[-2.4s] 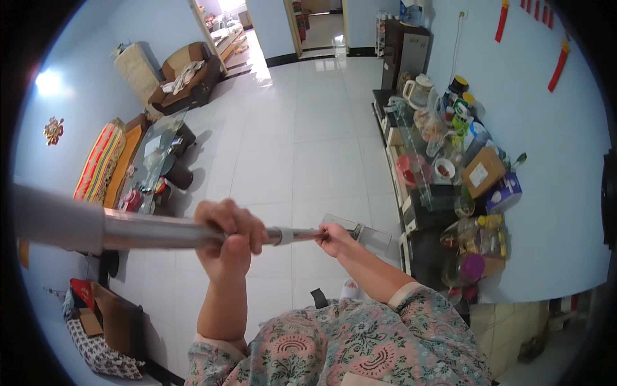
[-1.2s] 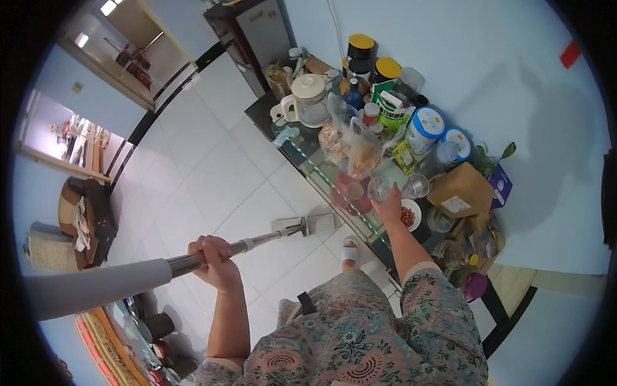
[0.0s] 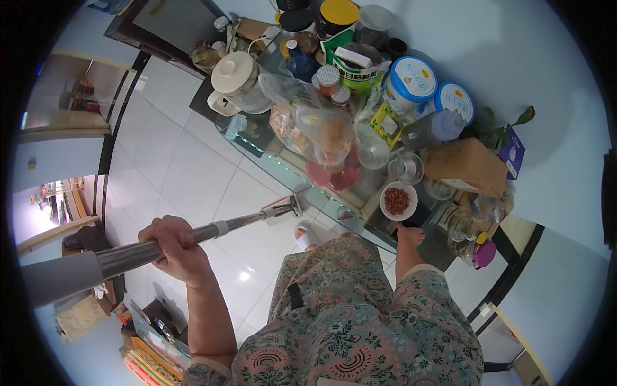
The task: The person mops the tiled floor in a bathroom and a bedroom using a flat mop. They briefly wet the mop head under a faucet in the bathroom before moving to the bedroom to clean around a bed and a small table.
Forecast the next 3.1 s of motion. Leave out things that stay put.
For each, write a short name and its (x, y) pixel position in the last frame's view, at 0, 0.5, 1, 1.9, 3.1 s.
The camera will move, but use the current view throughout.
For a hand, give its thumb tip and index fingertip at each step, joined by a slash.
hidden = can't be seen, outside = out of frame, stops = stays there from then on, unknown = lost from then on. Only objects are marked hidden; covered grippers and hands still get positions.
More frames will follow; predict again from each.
flat mop with metal pole: (214, 231) (219, 230) (216, 232) (209, 259) (160, 308)
black smartphone: (414, 218) (430, 201) (430, 203) stops
white bowl of peanuts: (398, 201) (398, 201) (398, 201) (381, 190) (235, 378)
left hand: (163, 224)/(166, 233) (163, 231)/(170, 244) (159, 238)/(170, 253) (168, 262)/(170, 271) (136, 371)/(127, 364)
right hand: (397, 221)/(420, 231) (416, 213)/(444, 210) (418, 213)/(445, 207) (381, 205)/(388, 196) (177, 272)/(178, 266)

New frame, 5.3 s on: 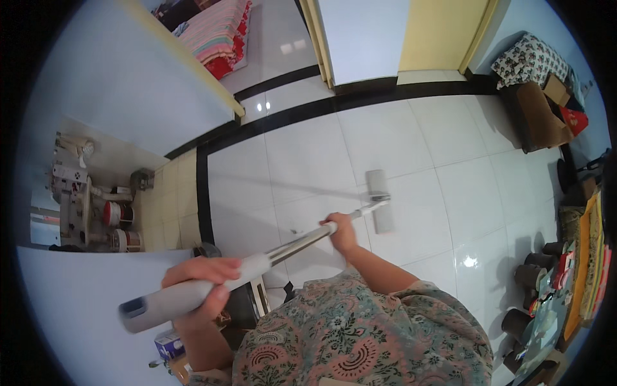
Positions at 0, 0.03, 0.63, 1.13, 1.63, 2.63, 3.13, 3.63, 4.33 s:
flat mop with metal pole: (304, 241) (300, 232) (295, 127) (323, 67) (342, 44) (287, 38) (221, 42) (224, 15) outside
left hand: (228, 291)/(220, 280) (219, 284)/(210, 272) (242, 132)/(237, 116) (280, 42)/(272, 39) outside outside (158, 4)/(156, 3) outside outside
right hand: (323, 225)/(325, 224) (315, 220)/(317, 219) (302, 140)/(311, 138) (348, 76)/(347, 83) (356, 72)/(357, 73) (313, 75)/(312, 77) (262, 73)/(262, 73) (248, 31)/(248, 30) (242, 12)/(243, 12)

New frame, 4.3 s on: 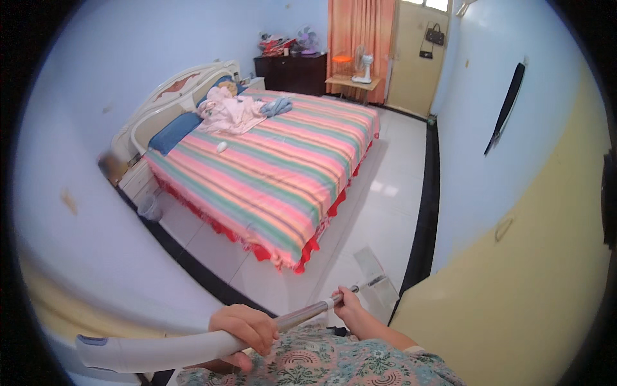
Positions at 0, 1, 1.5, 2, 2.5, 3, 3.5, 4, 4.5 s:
flat mop with metal pole: (310, 312) (389, 150) (393, 124) (400, 112) (401, 94) (395, 85) (394, 78) (387, 72) (359, 65)
left hand: (253, 364)/(262, 350) (396, 104)/(395, 101) (389, 86)/(390, 81) (397, 77)/(397, 73) (402, 70)/(401, 71) (394, 62)/(394, 62) (397, 58)/(396, 58) (394, 53)/(393, 53) (366, 48)/(366, 48)
right hand: (339, 286)/(340, 289) (394, 174)/(394, 176) (402, 151)/(402, 152) (407, 140)/(407, 140) (404, 112)/(405, 112) (401, 104)/(401, 104) (394, 93)/(394, 94) (381, 87)/(381, 87) (351, 79)/(352, 79)

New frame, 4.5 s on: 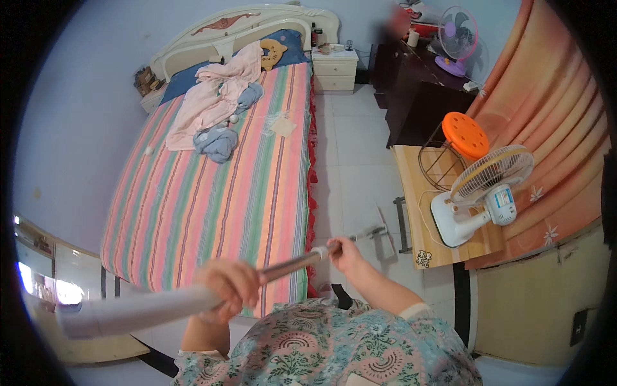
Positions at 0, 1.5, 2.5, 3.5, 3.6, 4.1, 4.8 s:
flat mop with metal pole: (299, 262) (346, 69) (354, 37) (350, 35) (350, 35) (335, 39) (325, 51)
left hand: (238, 307)/(233, 307) (342, 59)/(345, 55) (355, 23)/(356, 21) (351, 11)/(350, 12) (350, 7)/(348, 8) (333, 4)/(329, 7) (327, 21)/(325, 26)
right hand: (336, 236)/(334, 238) (344, 79)/(347, 81) (349, 48)/(354, 56) (346, 52)/(353, 59) (347, 54)/(354, 62) (329, 60)/(335, 69) (320, 71)/(323, 74)

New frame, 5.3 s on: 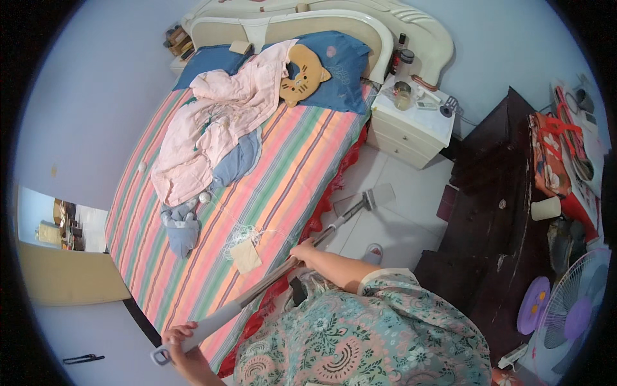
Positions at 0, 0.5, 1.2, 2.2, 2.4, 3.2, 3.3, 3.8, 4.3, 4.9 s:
flat mop with metal pole: (280, 271) (330, 214) (401, 235) (302, 300) (267, 300) (317, 266) (322, 255) (342, 231) (257, 335) (210, 380)
left hand: (172, 337)/(181, 337) (281, 301)/(262, 291) (419, 306)/(381, 272) (185, 352)/(194, 350) (123, 363)/(127, 362) outside/(216, 375) (240, 385)/(223, 375) (300, 305)/(302, 302) outside outside
right hand: (293, 253)/(315, 238) (328, 199)/(331, 198) (394, 219)/(397, 222) (334, 273)/(325, 276) (298, 268)/(297, 274) (336, 230)/(336, 233) (338, 223)/(338, 226) (360, 210)/(359, 198) (292, 305)/(289, 300) (242, 358)/(238, 355)

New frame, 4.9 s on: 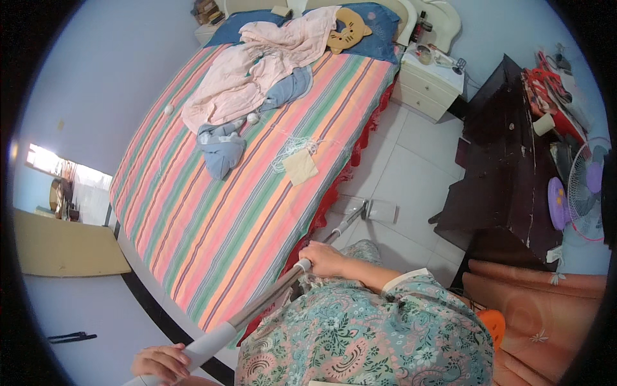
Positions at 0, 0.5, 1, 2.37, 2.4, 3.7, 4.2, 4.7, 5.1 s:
flat mop with metal pole: (284, 281) (355, 155) (407, 88) (434, 63) (435, 64) (467, 180) (466, 251) (490, 244) (508, 222)
left hand: outside/(169, 374) (345, 195)/(326, 183) (421, 41)/(396, 44) (432, 11)/(429, 11) (433, 11)/(430, 10) (479, 85)/(484, 79) (470, 212)/(480, 224) (500, 222)/(506, 223) (480, 188)/(490, 191)
right hand: (310, 268)/(306, 262) (360, 156)/(355, 152) (390, 108)/(392, 107) (424, 91)/(429, 93) (425, 92)/(430, 96) (441, 203)/(446, 210) (461, 257)/(466, 268) (468, 246)/(481, 257) (447, 234)/(464, 232)

